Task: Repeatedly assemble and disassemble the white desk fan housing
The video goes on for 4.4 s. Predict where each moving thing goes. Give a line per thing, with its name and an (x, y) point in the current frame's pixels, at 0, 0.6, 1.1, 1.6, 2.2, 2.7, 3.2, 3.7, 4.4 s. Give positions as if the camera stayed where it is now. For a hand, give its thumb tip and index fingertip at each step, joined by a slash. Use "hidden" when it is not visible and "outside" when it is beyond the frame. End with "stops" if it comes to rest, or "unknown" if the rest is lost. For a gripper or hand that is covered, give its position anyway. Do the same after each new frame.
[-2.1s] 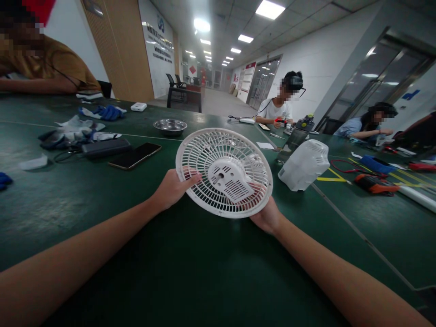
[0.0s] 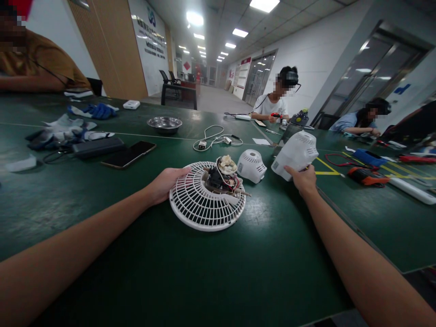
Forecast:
white round fan grille with motor: (208, 194) (207, 195) (207, 194) (208, 196) (209, 199) (205, 210) (206, 211) (210, 200) (214, 201)
white vented motor cover with QR label: (251, 166) (251, 166) (251, 166) (251, 158) (222, 171) (223, 179) (223, 180) (222, 182) (218, 182)
left hand: (191, 171)/(195, 173) (191, 171)/(194, 174) (191, 171)/(195, 173) (194, 169)/(194, 164) (198, 178)/(205, 160) (208, 197)/(211, 177) (210, 197)/(211, 178) (203, 181)/(212, 162) (212, 210)/(214, 155)
right hand: (284, 168)/(301, 165) (294, 162)/(327, 156) (254, 174)/(265, 155) (267, 159)/(256, 162) (233, 192)/(241, 157) (232, 201)/(235, 161) (230, 201)/(234, 158) (229, 208)/(233, 161) (229, 208)/(229, 162)

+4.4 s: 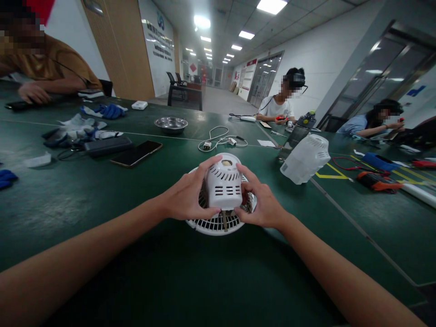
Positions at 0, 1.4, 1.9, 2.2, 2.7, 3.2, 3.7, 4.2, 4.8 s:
white round fan grille with motor: (219, 202) (213, 197) (227, 177) (228, 179) (218, 172) stops
white vented motor cover with QR label: (224, 183) (239, 172) (238, 176) (255, 172) (272, 169) (272, 171) (272, 171) hidden hidden
stack of white motor covers: (305, 159) (305, 159) (305, 159) (305, 159) (305, 159) (305, 157) (304, 143) (306, 149) (306, 154)
left hand: (217, 210)/(221, 155) (184, 158)/(195, 160) (204, 177)/(206, 174) (205, 178)/(204, 177) (200, 174)/(199, 173) stops
right hand: (234, 210)/(235, 163) (241, 195)/(251, 158) (251, 180)/(240, 180) unknown

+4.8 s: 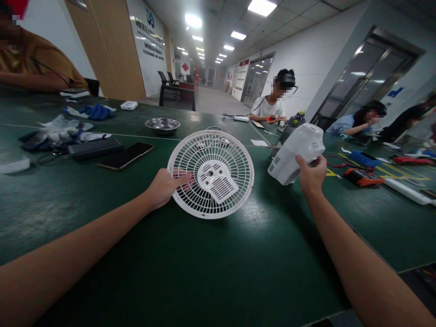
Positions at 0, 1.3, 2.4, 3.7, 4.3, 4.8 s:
white round fan grille with motor: (211, 174) (212, 174) (217, 186) (208, 196) (208, 197) (208, 201)
white vented motor cover: hidden (250, 165) (251, 164) (251, 164) (250, 163) (221, 175)
stack of white motor covers: (296, 153) (293, 159) (293, 159) (291, 158) stops
left hand: (193, 176)/(192, 175) (193, 175)/(192, 175) (181, 164)/(190, 170) (194, 173)/(196, 176) (192, 171)/(193, 168) (198, 178)/(204, 167)
right hand: (297, 157)/(313, 152) (253, 172)/(264, 160) (245, 183)/(250, 171) (288, 165)/(315, 150) (258, 168)/(259, 162) (233, 196)/(240, 161)

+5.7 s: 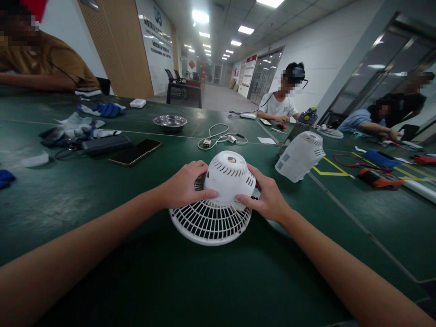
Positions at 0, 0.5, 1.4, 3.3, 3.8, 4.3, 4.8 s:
white round fan grille with motor: (211, 211) (210, 211) (210, 209) (217, 196) (217, 196) (217, 196) (216, 192)
left hand: (217, 194)/(216, 177) (218, 198)/(219, 175) (214, 194)/(217, 174) (196, 167)/(198, 164) (197, 168)/(192, 157) (195, 168)/(193, 160) (190, 162)/(193, 162)
right hand: (237, 199)/(238, 163) (233, 201)/(237, 162) (235, 203)/(241, 161) outside/(217, 321) unknown

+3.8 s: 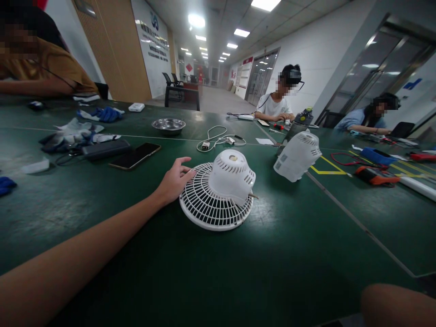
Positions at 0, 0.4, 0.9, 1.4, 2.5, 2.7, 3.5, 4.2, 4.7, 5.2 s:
white round fan grille with motor: (217, 197) (217, 197) (215, 194) (221, 173) (214, 171) stops
white vented motor cover: (232, 175) (232, 175) (234, 174) (232, 174) (262, 170) (262, 170) hidden hidden hidden hidden
stack of white motor covers: (297, 156) (297, 156) (297, 156) (297, 156) (297, 156) (293, 155) (276, 153) (295, 154) (305, 155) (307, 158)
left hand: (196, 171)/(191, 159) (194, 171)/(192, 163) (189, 165)/(192, 165) (201, 175)/(203, 172) (196, 175)/(196, 172) stops

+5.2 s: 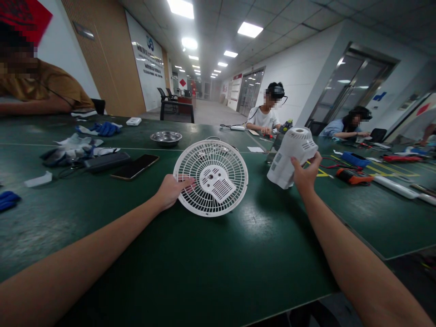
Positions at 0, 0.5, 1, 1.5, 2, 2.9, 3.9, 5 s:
white round fan grille with motor: (211, 178) (211, 179) (212, 178) (212, 178) (209, 195) (205, 200) (205, 208) (206, 210)
white vented motor cover: (300, 145) (252, 164) (241, 169) (238, 167) (238, 167) (245, 166) (218, 180) (219, 183)
left hand: (195, 180)/(194, 178) (194, 180)/(194, 178) (194, 178)/(195, 180) (193, 177)/(193, 178) (181, 166)/(194, 175) (191, 176)/(192, 172) (204, 198)/(208, 180) (207, 198)/(209, 180)
right hand: (293, 159)/(312, 150) (252, 172)/(261, 164) (242, 180)/(252, 170) (233, 180)/(222, 181) (230, 191)/(235, 173) (257, 166)/(250, 170) (228, 195)/(230, 166) (224, 199)/(226, 166)

